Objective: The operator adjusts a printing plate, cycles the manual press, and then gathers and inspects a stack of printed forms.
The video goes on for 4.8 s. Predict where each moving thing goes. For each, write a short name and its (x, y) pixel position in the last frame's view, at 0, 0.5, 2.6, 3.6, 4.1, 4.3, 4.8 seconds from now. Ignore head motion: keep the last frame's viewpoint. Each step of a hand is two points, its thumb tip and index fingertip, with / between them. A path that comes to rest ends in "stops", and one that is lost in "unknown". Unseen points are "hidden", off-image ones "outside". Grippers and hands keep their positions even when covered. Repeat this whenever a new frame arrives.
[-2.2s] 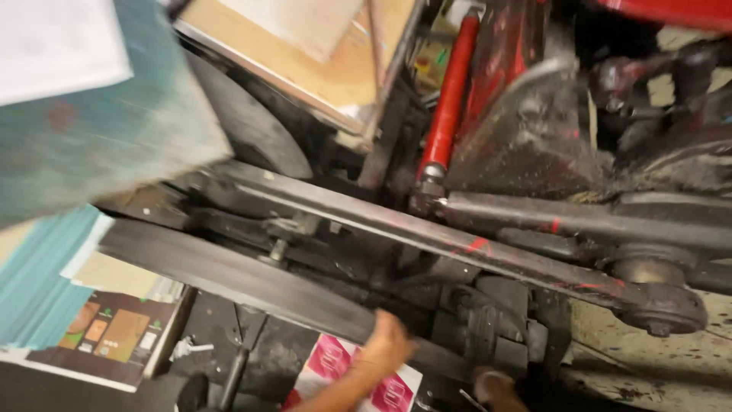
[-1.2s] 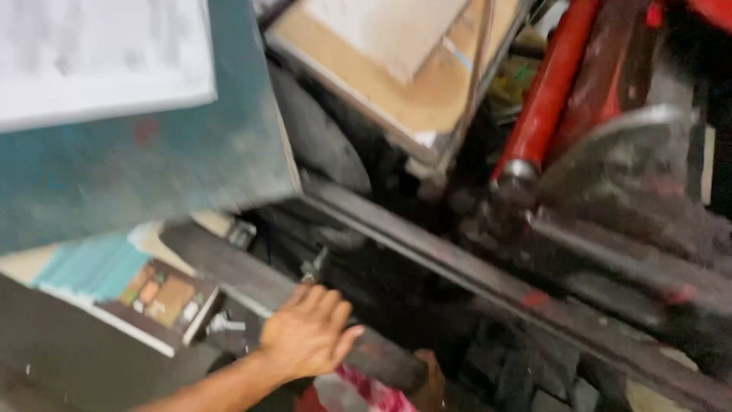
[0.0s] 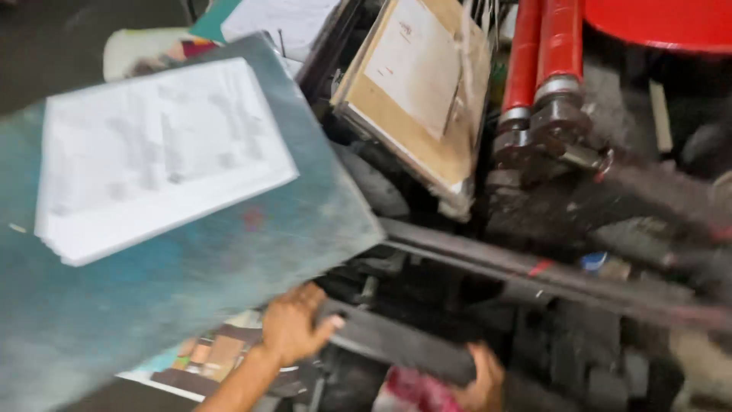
large metal press flywheel: (383, 341) (326, 300) (263, 277) (222, 208) stops
left hand: (341, 321)/(323, 296) (480, 406)/(476, 379) outside unknown
right hand: (443, 383)/(466, 353) (508, 362)/(533, 360) (243, 311)/(251, 322) outside outside/(8, 211) (1, 205)/(11, 214) (2, 151)/(6, 163)

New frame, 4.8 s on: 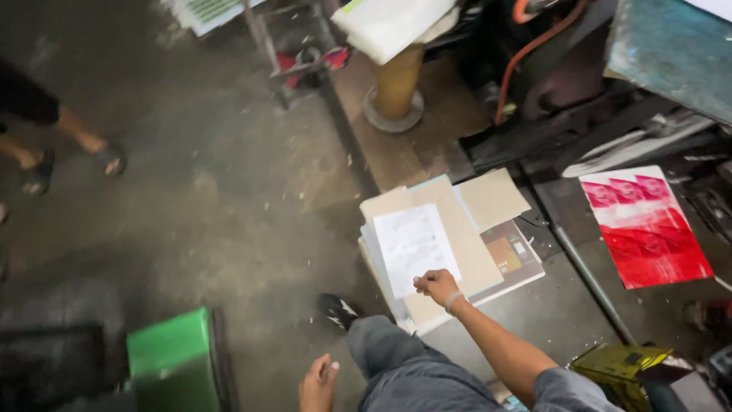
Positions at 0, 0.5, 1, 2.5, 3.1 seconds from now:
green, orange and black cloth: hidden hidden hidden (567, 156) (614, 118)
left hand: (331, 364)/(321, 358) (279, 279)/(270, 274) (333, 186)/(331, 179) (553, 151)/(563, 176) (619, 113)/(610, 126)
right hand: (414, 277)/(416, 285) (426, 260)/(424, 263) (501, 170)/(496, 175) (584, 144)/(589, 145) (614, 151)/(589, 137)

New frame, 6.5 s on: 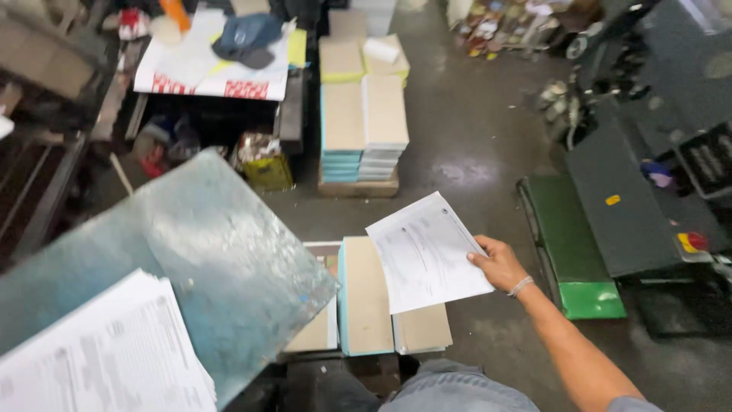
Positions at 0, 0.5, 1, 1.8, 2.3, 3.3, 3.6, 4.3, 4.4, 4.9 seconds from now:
thick stack of printed forms: (103, 355) (103, 355) (103, 355) (103, 355) (103, 355) (209, 198) (207, 191) (165, 171) (155, 179) (5, 263)
thin stack of printed forms: (428, 253) (417, 238) (391, 205) (390, 179) (363, 166) (401, 149) (413, 141) (401, 112) (408, 113) (297, 186)
right hand: (469, 253)/(465, 241) (457, 256)/(453, 246) (442, 229)/(440, 217) (417, 226)/(416, 213) (399, 200)/(399, 183) (417, 188)/(418, 174) (426, 185)/(428, 172) (403, 163)/(405, 147) (406, 164)/(410, 149) (335, 193)/(336, 188)

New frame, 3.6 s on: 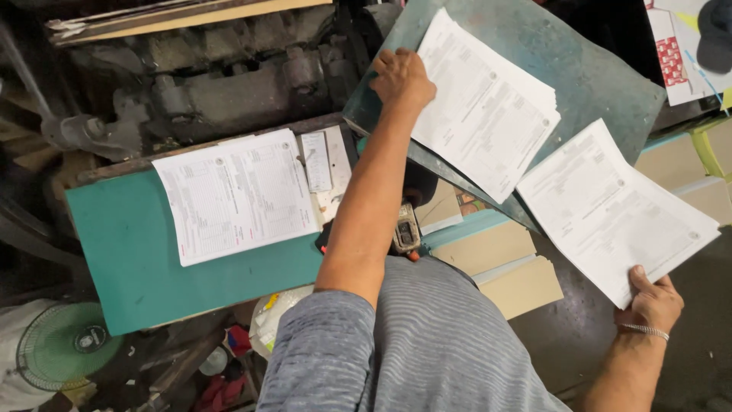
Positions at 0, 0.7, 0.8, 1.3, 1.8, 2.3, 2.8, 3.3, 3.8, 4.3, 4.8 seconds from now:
thick stack of printed forms: (483, 105) (494, 61) (494, 63) outside (339, 60) (359, 53) (387, 75) (428, 144) (460, 132) (465, 143) (456, 139)
thin stack of printed forms: (615, 212) (610, 171) (615, 178) (477, 145) (448, 121) (455, 119) (478, 143) hidden hidden hidden hidden
left hand: (423, 89)/(396, 59) (454, 27)/(460, 1) (457, 32)/outside (271, 38)/outside (285, 102)/(276, 72) (295, 85)/(286, 58) (323, 92)/(316, 60) (368, 137)/(364, 112) (382, 95)/(381, 92) (397, 123)/(392, 109) (390, 128)/(377, 130)
right hand: (638, 266)/(642, 257) (627, 232)/(637, 221) (634, 237)/(643, 227) (520, 190)/(522, 186) (466, 145)/(482, 124) (483, 149)/(503, 127) (490, 161)/(503, 154) (481, 161)/(465, 160) (496, 159)/(496, 158) (505, 181)/(508, 169) (495, 161)/(495, 162)

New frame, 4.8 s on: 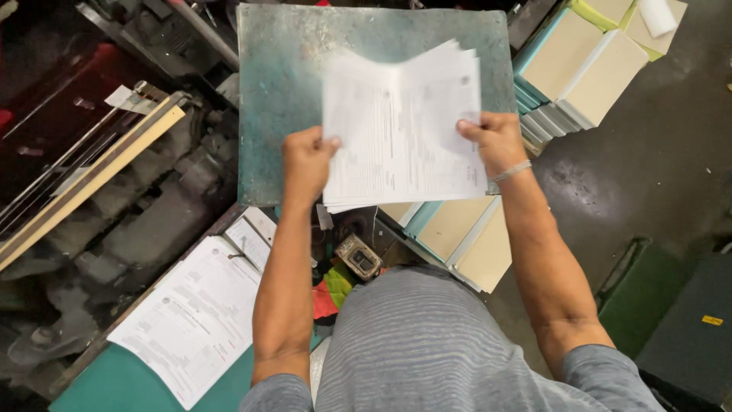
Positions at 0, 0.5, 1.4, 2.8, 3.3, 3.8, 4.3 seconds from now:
thick stack of printed forms: (403, 128) (395, 128) (398, 120) (369, 152) (360, 179) (370, 178) (397, 119)
left hand: (340, 145)/(329, 152) (330, 147)/(332, 145) (340, 152)/(281, 94) (320, 188)/(303, 167) (310, 183)/(305, 166) (317, 163)/(303, 178) (315, 162)/(313, 151)
right hand: (456, 127)/(457, 127) (463, 128)/(460, 119) (469, 131)/(513, 59) (421, 130)/(412, 107) (412, 140)/(410, 116) (415, 156)/(425, 156) (470, 132)/(459, 123)

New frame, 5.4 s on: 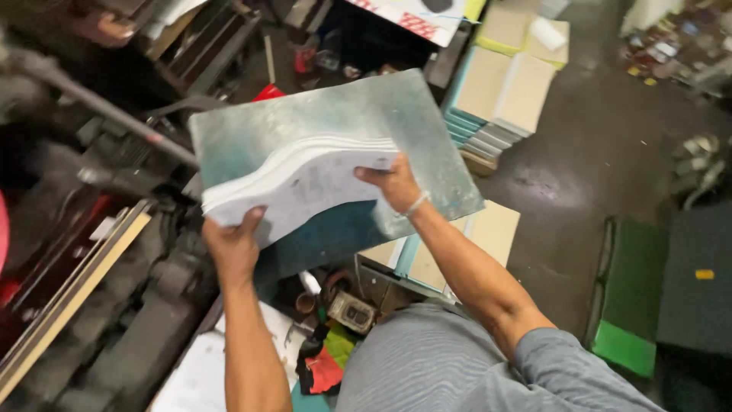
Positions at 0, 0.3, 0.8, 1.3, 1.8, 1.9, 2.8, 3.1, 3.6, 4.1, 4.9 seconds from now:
thick stack of printed forms: (303, 185) (295, 197) (296, 197) (287, 207) (296, 247) (301, 225) (294, 236) (298, 242) (327, 250) (333, 224) (340, 201)
left hand: (262, 207)/(245, 195) (261, 225)/(244, 211) (260, 226)/(239, 214) (252, 235)/(230, 218) (249, 244)/(246, 236) (248, 241)/(242, 224) (238, 210)/(235, 186) (242, 159)/(244, 151) (286, 190)/(253, 159) (317, 236)/(306, 226) (276, 232)/(277, 215)
right hand: (358, 174)/(358, 157) (353, 189)/(356, 170) (360, 190)/(362, 169) (358, 194)/(355, 173) (349, 215)/(319, 190) (337, 211)/(327, 184) (348, 203)/(345, 179) (352, 206)/(350, 183) (376, 208)/(374, 185) (385, 193)/(386, 177) (388, 198)/(370, 185)

